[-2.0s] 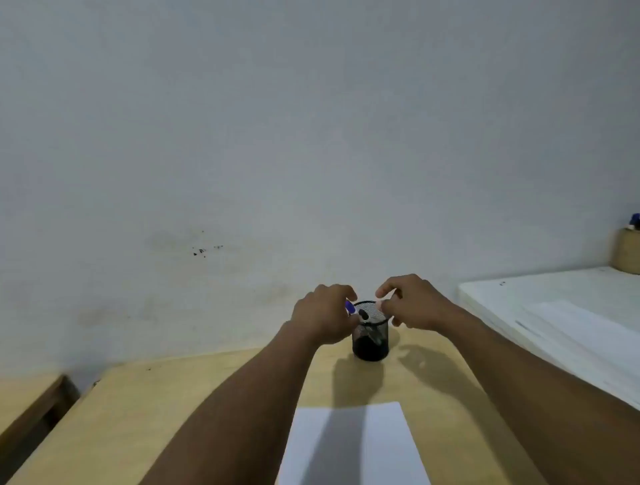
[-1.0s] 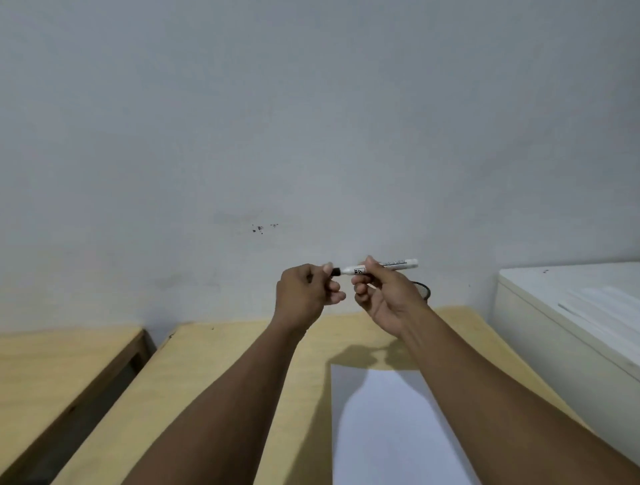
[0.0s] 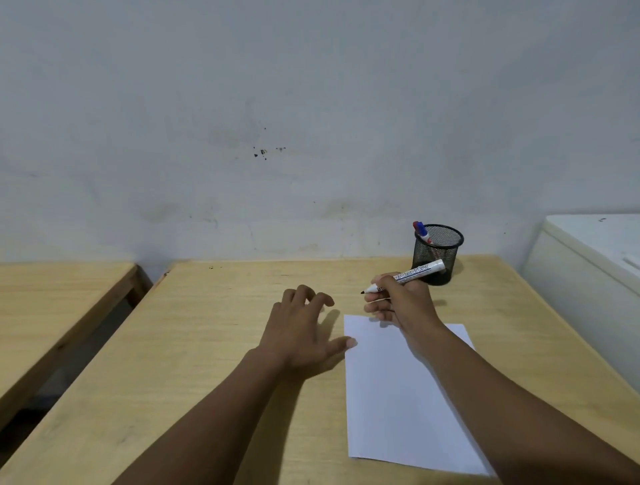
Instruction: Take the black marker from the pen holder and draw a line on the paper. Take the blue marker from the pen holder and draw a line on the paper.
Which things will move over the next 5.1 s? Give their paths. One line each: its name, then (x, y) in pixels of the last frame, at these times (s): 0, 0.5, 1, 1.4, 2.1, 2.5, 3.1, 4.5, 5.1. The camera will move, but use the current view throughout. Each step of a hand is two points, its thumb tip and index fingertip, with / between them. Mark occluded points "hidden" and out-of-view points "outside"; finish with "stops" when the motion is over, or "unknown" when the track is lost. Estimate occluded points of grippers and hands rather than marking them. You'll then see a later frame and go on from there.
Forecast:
black marker: (404, 277) (376, 293) (375, 295) (406, 275) (425, 239) (423, 236) (444, 243) (434, 245) (434, 245)
blue marker: (428, 241) (428, 241) (428, 241) (428, 241) (428, 241) (428, 241) hidden (396, 286) (377, 296)
black marker cap: hidden hidden hidden hidden (371, 245) (381, 234) (440, 235) (430, 234) (430, 234)
blue marker cap: (421, 229) (421, 229) (421, 229) (421, 229) (421, 229) (421, 229) hidden (309, 319) (312, 321)
left hand: (354, 340)/(332, 303) (349, 347)/(325, 313) (349, 348)/(323, 315) (312, 325)/(312, 323) (369, 236)/(373, 246) (384, 222)/(384, 237) (448, 214)/(433, 220) (321, 322)/(316, 320) (350, 340)/(322, 309)
right hand: (375, 281)/(373, 284) (353, 309)/(354, 311) (352, 311)/(353, 314) (374, 274)/(378, 279) (399, 237)/(391, 240) (399, 225)/(390, 236) (459, 232)/(456, 248) (366, 294)/(372, 295) (352, 308)/(357, 316)

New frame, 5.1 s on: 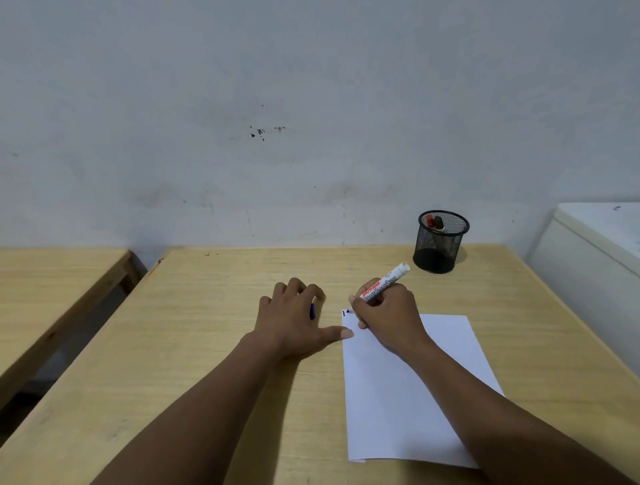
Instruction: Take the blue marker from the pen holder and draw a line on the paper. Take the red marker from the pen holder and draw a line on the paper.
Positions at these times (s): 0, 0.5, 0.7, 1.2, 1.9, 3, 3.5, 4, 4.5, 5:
blue marker: (380, 286) (395, 279) (402, 272) (417, 224) (438, 201) (430, 224) stops
red marker: (433, 229) (433, 229) (433, 229) (433, 229) (433, 229) (374, 209) (387, 254) (392, 282) (390, 286) (390, 289)
blue marker cap: (312, 311) (312, 310) (308, 303) (366, 224) (409, 185) (424, 216) stops
red marker cap: (430, 220) (430, 220) (430, 220) (430, 220) (430, 220) (345, 200) (341, 244) (337, 282) (334, 315) (334, 315)
left hand: (351, 332)/(323, 298) (343, 323)/(321, 300) (313, 310)/(314, 311) (363, 222)/(366, 228) (417, 185)/(414, 191) (352, 198)/(354, 210) (285, 300)/(290, 307) (308, 312)/(310, 315) (326, 307)/(321, 294) (353, 329)/(340, 297)
right hand: (354, 298)/(359, 306) (366, 286)/(366, 295) (371, 275)/(372, 279) (391, 224)/(385, 223) (465, 198)/(458, 219) (386, 202)/(377, 214) (380, 245)/(381, 261) (365, 285)/(371, 286) (361, 293)/(359, 295) (360, 296)/(363, 299)

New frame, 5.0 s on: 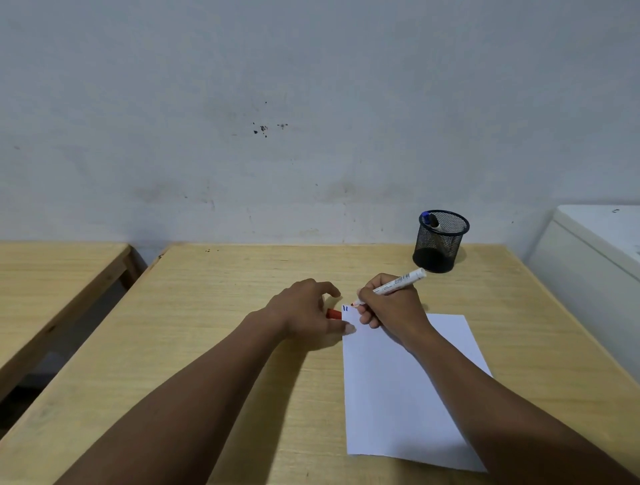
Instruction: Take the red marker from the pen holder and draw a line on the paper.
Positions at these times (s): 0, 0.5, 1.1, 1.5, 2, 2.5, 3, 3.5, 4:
red marker: (390, 287) (383, 290) (403, 268) (399, 268) (392, 261) (387, 251) (383, 244) (400, 210) (449, 221)
red marker cap: (334, 314) (325, 314) (322, 312) (321, 311) (325, 250) (336, 250) (337, 244) (365, 198) (438, 206)
left hand: (353, 327)/(340, 295) (352, 332)/(339, 295) (352, 318)/(333, 290) (316, 313)/(319, 311) (331, 254)/(326, 255) (334, 247)/(333, 249) (341, 243)/(338, 251) (368, 196)/(359, 205) (443, 208)/(435, 205)
right hand: (361, 294)/(363, 297) (353, 301)/(359, 305) (373, 261)/(378, 269) (382, 266)/(374, 268) (375, 259)/(367, 261) (369, 247)/(363, 251) (363, 236)/(356, 245) (427, 248)/(440, 253) (466, 232)/(470, 230)

